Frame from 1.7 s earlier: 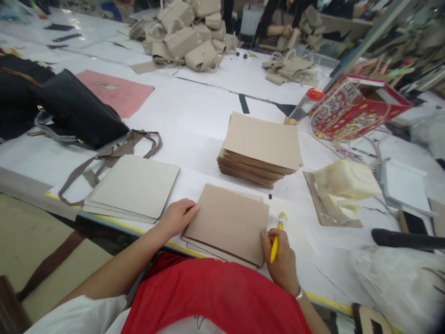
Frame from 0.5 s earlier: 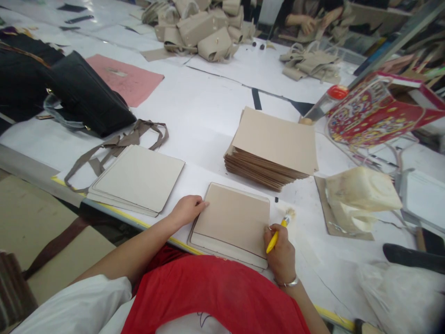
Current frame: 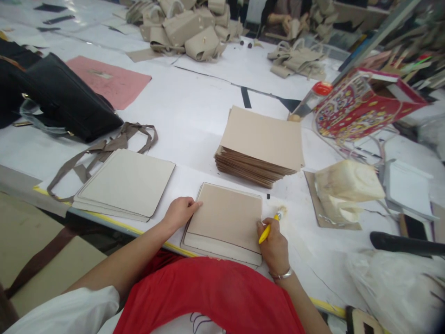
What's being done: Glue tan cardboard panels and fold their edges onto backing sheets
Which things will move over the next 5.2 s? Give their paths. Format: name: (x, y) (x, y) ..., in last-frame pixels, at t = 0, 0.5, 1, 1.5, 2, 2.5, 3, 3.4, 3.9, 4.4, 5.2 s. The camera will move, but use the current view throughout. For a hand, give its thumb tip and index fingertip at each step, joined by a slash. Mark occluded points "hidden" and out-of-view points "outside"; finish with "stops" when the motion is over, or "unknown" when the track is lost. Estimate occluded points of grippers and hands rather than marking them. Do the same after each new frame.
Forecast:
yellow glue brush: (269, 228) (268, 228) (267, 227) (266, 223) (265, 222) (301, 242) (378, 279) (382, 240) (398, 233) (415, 247) (224, 187)
left hand: (200, 202)/(192, 212) (202, 204)/(193, 214) (203, 204)/(193, 213) (199, 204)/(192, 210) (198, 206)/(191, 206) (208, 214)/(209, 202) (243, 241)/(246, 225) (244, 241)/(246, 224) (243, 241)/(246, 225) (241, 239)/(245, 222) (228, 238)/(231, 222)
right hand: (258, 223)/(262, 222) (261, 224)/(263, 222) (260, 223)/(263, 221) (254, 222)/(260, 219) (254, 223)/(259, 219) (284, 233)/(292, 225) (379, 270)/(362, 265) (377, 232)/(367, 233) (383, 224)/(373, 222) (391, 234)/(387, 231) (219, 182)/(220, 187)

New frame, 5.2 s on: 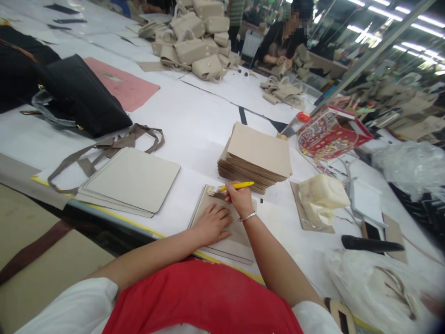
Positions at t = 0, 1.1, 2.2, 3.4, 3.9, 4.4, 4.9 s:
yellow glue brush: (231, 187) (282, 263) (268, 211) (284, 209) (283, 236) (317, 266) (388, 253)
pale grey backing sheet: (133, 180) (133, 180) (133, 180) (133, 180) (140, 189) (222, 223) (229, 225)
left hand: (231, 234)/(233, 220) (231, 235)/(234, 221) (217, 193)/(210, 198) (192, 187)/(186, 182) (139, 226)/(152, 217) (246, 269)/(248, 265) (266, 248)/(273, 235)
right hand: (227, 182)/(226, 188) (273, 264)/(271, 258) (257, 205)/(264, 203) (262, 205)/(275, 200) (264, 233)/(275, 227) (295, 257)/(307, 255) (407, 252)/(382, 223)

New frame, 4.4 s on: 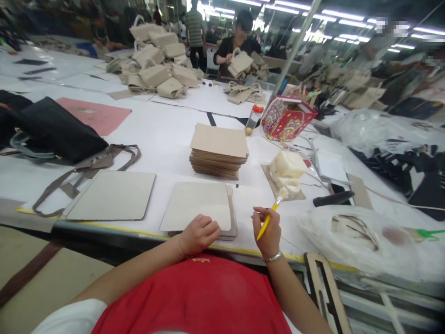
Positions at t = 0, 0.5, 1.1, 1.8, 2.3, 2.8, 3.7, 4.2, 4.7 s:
yellow glue brush: (270, 216) (297, 183) (211, 121) (276, 132) (276, 132) (264, 146) (264, 145) (254, 122) (255, 133)
tan cardboard panel: (220, 141) (220, 141) (220, 141) (223, 138) (227, 131) (225, 125) (224, 134) (222, 123) (224, 134)
pale grey backing sheet: (197, 206) (210, 199) stops
left hand: (217, 234)/(219, 231) (226, 211)/(229, 199) (227, 158)/(229, 148) (201, 146)/(204, 144) (204, 133)/(207, 133) (207, 122)/(201, 122) (208, 149)/(208, 135) (209, 141)/(207, 129) (210, 148)/(209, 139)
right hand: (255, 215)/(263, 210) (302, 177)/(293, 166) (206, 116)/(208, 123) (267, 130)/(267, 131) (265, 136)/(267, 131) (252, 149)/(259, 143) (251, 145)/(260, 140) (248, 123)/(246, 116) (251, 142)/(249, 130)

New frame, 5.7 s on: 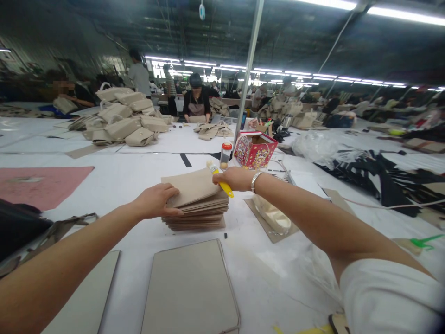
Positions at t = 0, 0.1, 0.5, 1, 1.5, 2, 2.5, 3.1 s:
yellow glue brush: (220, 181) (217, 180) (231, 180) (236, 177) (238, 153) (234, 156) (212, 167) (192, 209)
tan cardboard panel: (191, 186) (192, 188) (194, 187) (197, 186) (201, 169) (174, 136) (148, 157) (146, 173)
left hand: (181, 213)/(179, 195) (182, 213)/(179, 195) (177, 216)/(179, 197) (189, 206)/(185, 191) (192, 188)/(191, 182) (157, 147)/(158, 145) (122, 145)/(134, 139) (109, 170)/(120, 155)
right hand: (226, 186)/(215, 184) (222, 183)/(211, 180) (227, 184)/(226, 180) (228, 186)/(229, 179) (225, 163)/(228, 156) (224, 160)/(227, 156) (195, 182)/(199, 165) (187, 218)/(172, 215)

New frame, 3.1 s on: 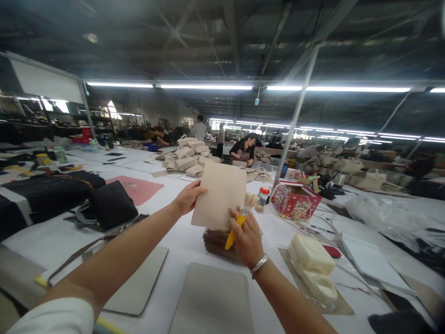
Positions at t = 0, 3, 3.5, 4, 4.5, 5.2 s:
yellow glue brush: (238, 224) (245, 205) (238, 204) (231, 203) (224, 202) (257, 214)
tan cardboard panel: (220, 196) (164, 203) (230, 221) stops
left hand: (208, 191)/(210, 185) (150, 210)/(156, 208) (212, 214)/(211, 210) (233, 239)/(234, 235) stops
right hand: (234, 229)/(227, 223) (243, 210)/(241, 203) unknown

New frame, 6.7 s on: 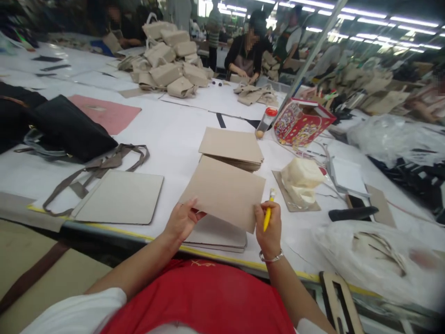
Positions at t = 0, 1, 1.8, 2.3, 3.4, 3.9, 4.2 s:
yellow glue brush: (268, 212) (247, 211) (247, 210) (248, 208) (251, 205) (281, 201) (216, 186)
tan cardboard panel: (224, 192) (211, 208) (212, 206) (211, 205) (211, 205) (215, 209) (215, 209)
left hand: (198, 199)/(199, 193) (186, 206)/(182, 215) (189, 207)/(183, 215) (186, 207)/(182, 214) (187, 209)/(180, 214) (228, 231)/(231, 218) (228, 233)/(231, 219)
right hand: (257, 209)/(262, 207) (237, 209)/(242, 209) (240, 209)/(243, 208) (237, 208)/(243, 206) (239, 209)/(248, 206) (284, 191)/(270, 194) (211, 182)/(211, 187)

